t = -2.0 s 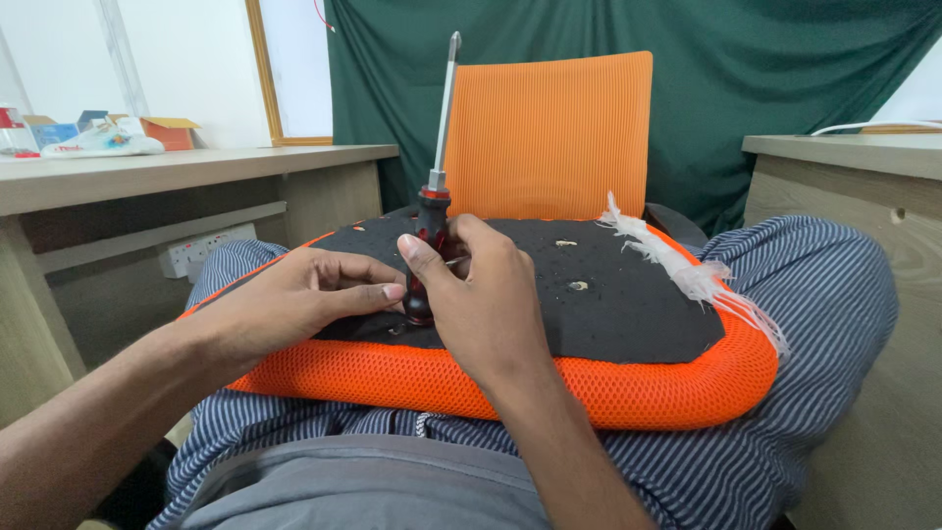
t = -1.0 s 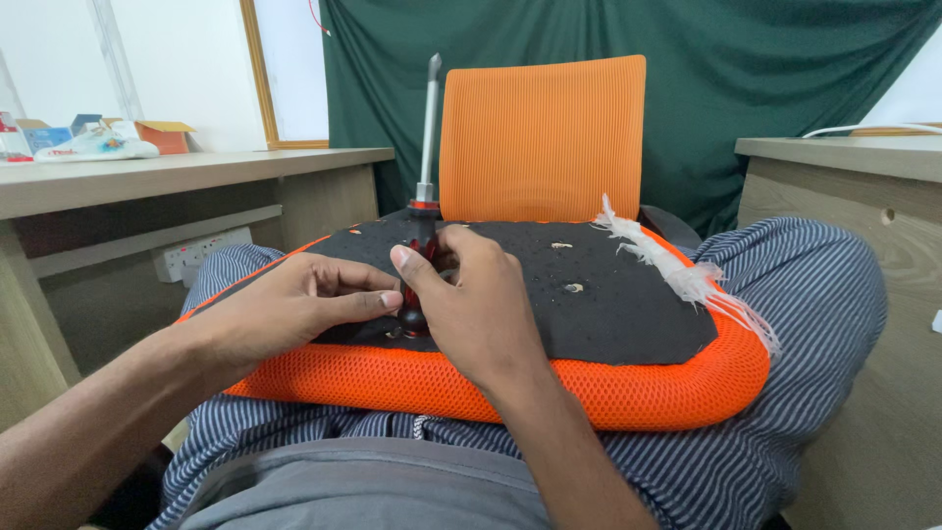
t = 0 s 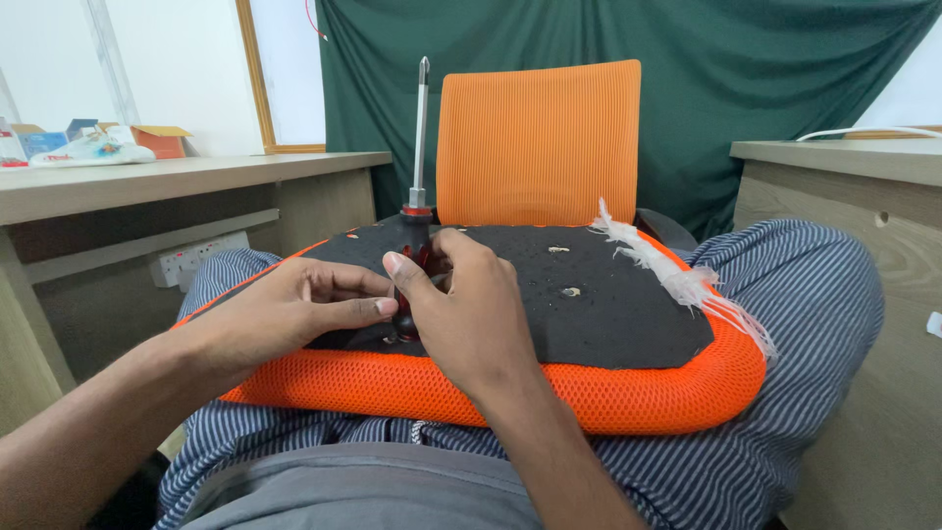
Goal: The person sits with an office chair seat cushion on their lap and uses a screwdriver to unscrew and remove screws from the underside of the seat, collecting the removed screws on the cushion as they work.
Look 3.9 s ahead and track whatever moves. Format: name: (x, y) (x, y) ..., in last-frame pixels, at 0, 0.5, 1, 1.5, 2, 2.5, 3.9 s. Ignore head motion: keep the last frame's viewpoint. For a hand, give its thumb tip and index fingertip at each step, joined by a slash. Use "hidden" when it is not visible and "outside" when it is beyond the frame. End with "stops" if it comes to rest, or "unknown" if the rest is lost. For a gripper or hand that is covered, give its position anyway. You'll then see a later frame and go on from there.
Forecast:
red and black screwdriver: (417, 212) (447, 208) (486, 204) (519, 196) (549, 195) (612, 200) (593, 188)
left hand: (387, 305)/(407, 307) (412, 294)/(421, 313) (437, 278)/(453, 301) (447, 300)/(461, 307) (439, 305)/(457, 294) (427, 298)/(442, 281) (414, 301)/(436, 284)
right hand: (395, 257)/(408, 277) (420, 247)/(440, 261) (453, 228)/(458, 250) (492, 224)/(494, 247) (527, 228)/(553, 234) (578, 228)/(607, 233) (561, 212)/(592, 221)

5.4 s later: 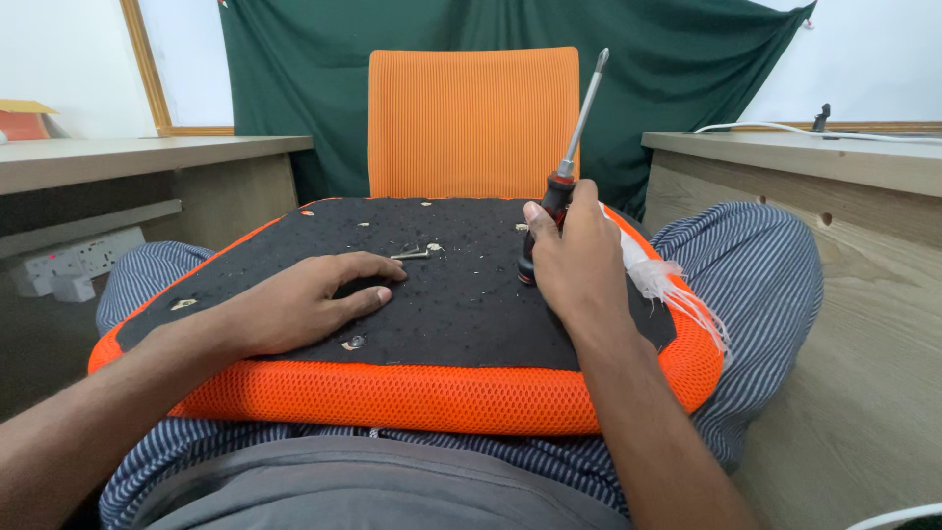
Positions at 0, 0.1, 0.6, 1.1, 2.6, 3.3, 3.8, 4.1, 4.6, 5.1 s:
red and black screwdriver: (561, 180) (561, 180) (559, 174) (559, 181) (557, 184) (559, 188) (569, 189) (712, 180) (689, 212) (487, 253)
left hand: (385, 295)/(403, 274) (385, 294)/(403, 273) (383, 295)/(401, 276) (384, 296)/(402, 274) (390, 298)/(405, 277) (387, 300)/(406, 277) (389, 299)/(405, 277) (383, 300)/(403, 276) (392, 299)/(404, 277) (499, 324)/(506, 296)
right hand: (532, 207)/(557, 215) (532, 208)/(557, 216) (531, 205)/(551, 210) (532, 212)/(555, 215) (531, 212)/(552, 201) (535, 213)/(556, 202) (546, 219)/(566, 219) (680, 180)/(692, 182) (609, 226)/(637, 225) (508, 264)/(520, 261)

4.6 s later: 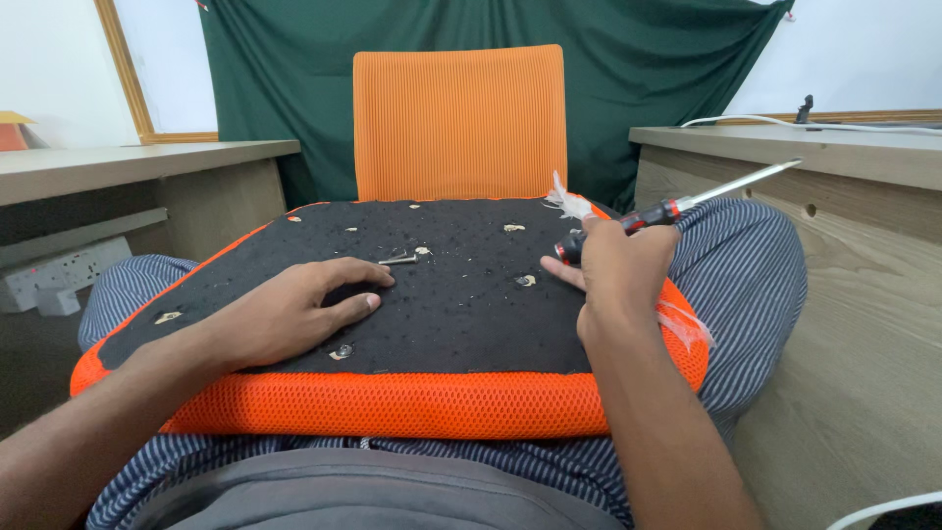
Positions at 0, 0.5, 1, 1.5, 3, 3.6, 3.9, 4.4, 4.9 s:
red and black screwdriver: (670, 209) (474, 254) (535, 193) (584, 105) (569, 209) (546, 207) (553, 195) (588, 201) (589, 191)
left hand: (380, 302)/(392, 280) (486, 324)/(493, 296) (490, 318)/(495, 294) (489, 318)/(491, 296) (488, 332)/(492, 311) (472, 332)/(489, 308) (449, 313)/(460, 294) (359, 262)/(352, 255) (374, 257)/(378, 245)
right hand: (593, 224)/(620, 223) (495, 264)/(507, 260) (534, 190)/(558, 183) (560, 81)/(563, 109) (564, 172)/(542, 215) (536, 188)/(529, 239) (537, 174)/(530, 212) (544, 193)/(553, 212) (548, 172)/(551, 185)

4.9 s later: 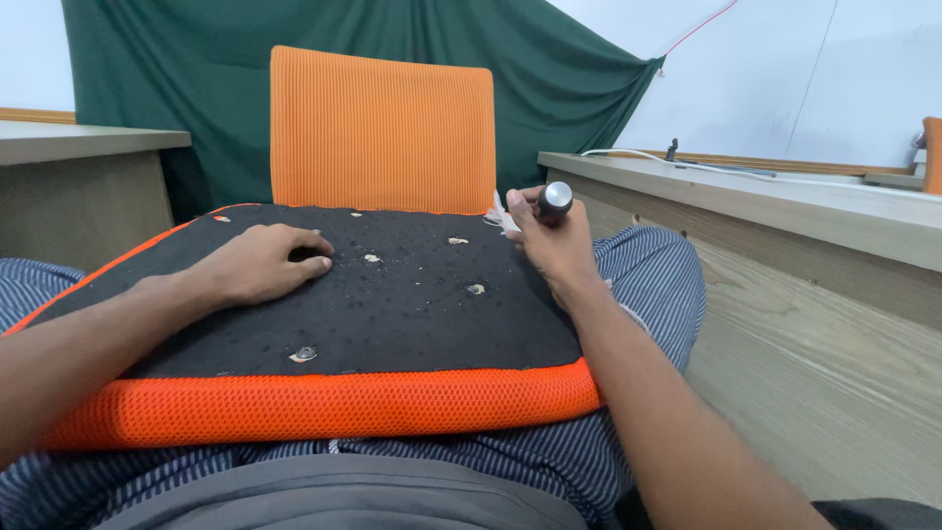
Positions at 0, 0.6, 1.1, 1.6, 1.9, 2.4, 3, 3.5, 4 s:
red and black screwdriver: (545, 212) (551, 222) (569, 226) (614, 238) (592, 203) (544, 197) (538, 198) (524, 205) (493, 192)
orange seat cushion with black underside: (350, 299) (351, 301) (343, 305) (352, 321) (328, 286) stops
left hand: (325, 265)/(326, 252) (239, 249)/(202, 233) (192, 252)/(158, 282) (180, 263)/(145, 296) (236, 249)/(200, 225) (476, 310)/(473, 302) (484, 298)/(480, 250) (488, 281)/(493, 278) (490, 276)/(485, 285)
right hand: (510, 192)/(510, 204) (529, 225)/(538, 221) (537, 232)/(532, 235) (561, 245)/(564, 244) (560, 179)/(549, 204) (509, 149)/(517, 210) (519, 142)/(543, 166) (486, 170)/(539, 171) (476, 178)/(491, 188)

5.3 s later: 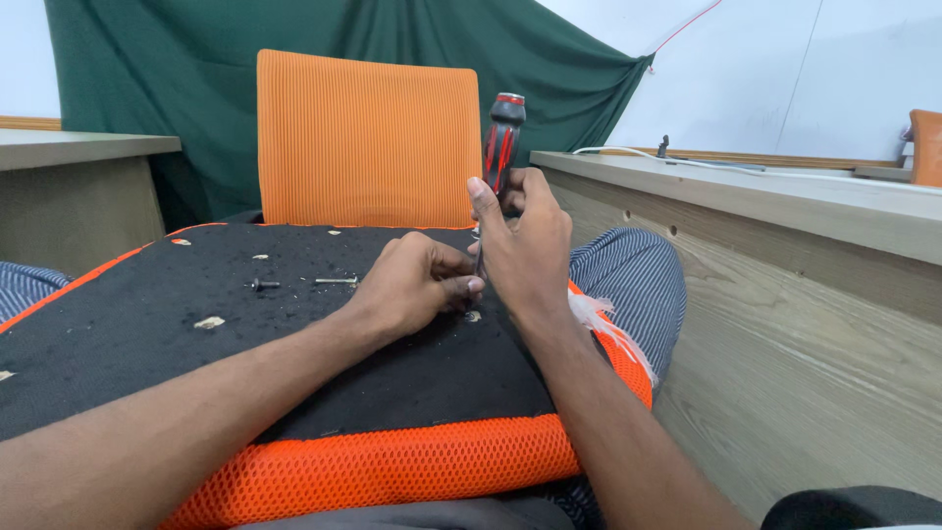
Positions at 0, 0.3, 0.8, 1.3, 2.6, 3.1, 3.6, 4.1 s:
red and black screwdriver: (492, 197) (516, 190) (506, 202) (517, 203) (616, 303) (613, 257) (592, 261) (626, 302)
orange seat cushion with black underside: (316, 309) (316, 309) (316, 309) (316, 309) (325, 348) (329, 356) (338, 360) (340, 355)
long silver screw: (336, 280) (303, 276) (257, 270) (218, 265) (90, 322) (74, 318) (16, 325) (68, 315)
left hand: (478, 285)/(476, 287) (400, 248)/(387, 222) (331, 287)/(349, 271) (221, 242)/(232, 246) (75, 289)/(89, 279) (38, 301)/(56, 289) (18, 288)/(63, 284) (74, 283)/(105, 276)
right hand: (474, 180)/(493, 182) (502, 176)/(519, 177) (493, 186)/(510, 182) (511, 181)/(520, 180) (640, 272)/(642, 287) (636, 222)/(642, 235) (625, 202)/(621, 216) (677, 242)/(659, 263)

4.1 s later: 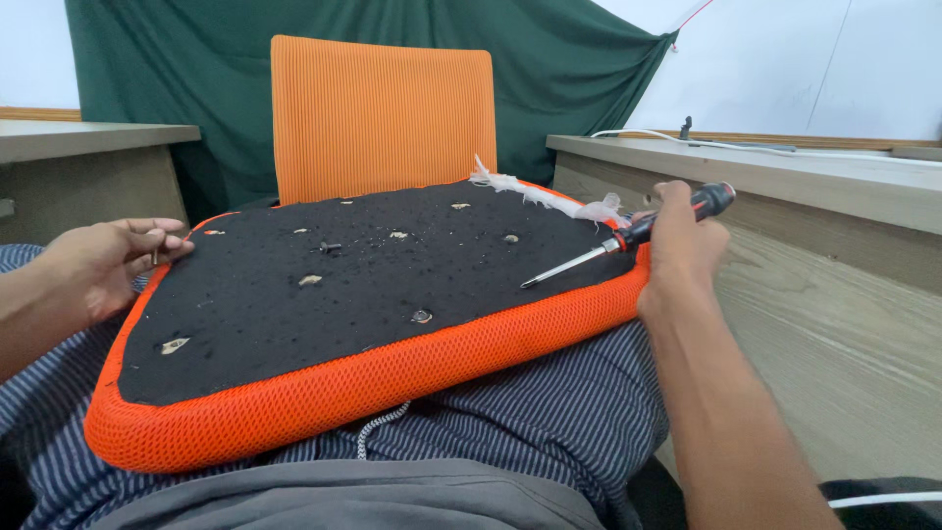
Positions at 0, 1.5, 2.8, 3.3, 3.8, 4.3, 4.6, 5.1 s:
red and black screwdriver: (623, 240) (573, 207) (509, 115) (467, 149) (464, 166) (469, 154) (467, 153) (462, 151)
orange seat cushion with black underside: (386, 280) (384, 280) (382, 297) (375, 310) (389, 309) (394, 291) stops
left hand: (160, 229)/(182, 225) (144, 248)/(163, 247) (296, 194)/(300, 191) (299, 194)/(291, 203) (295, 154)/(296, 165) (337, 150)/(338, 156) (338, 163)/(336, 172) (328, 146)/(327, 162)
right hand: (665, 185)/(651, 206) (568, 169)/(579, 195) (502, 14)/(534, 53) (449, 145)/(454, 170) (448, 177)/(471, 191) (456, 167)/(476, 180) (451, 167)/(472, 179) (447, 164)/(469, 174)

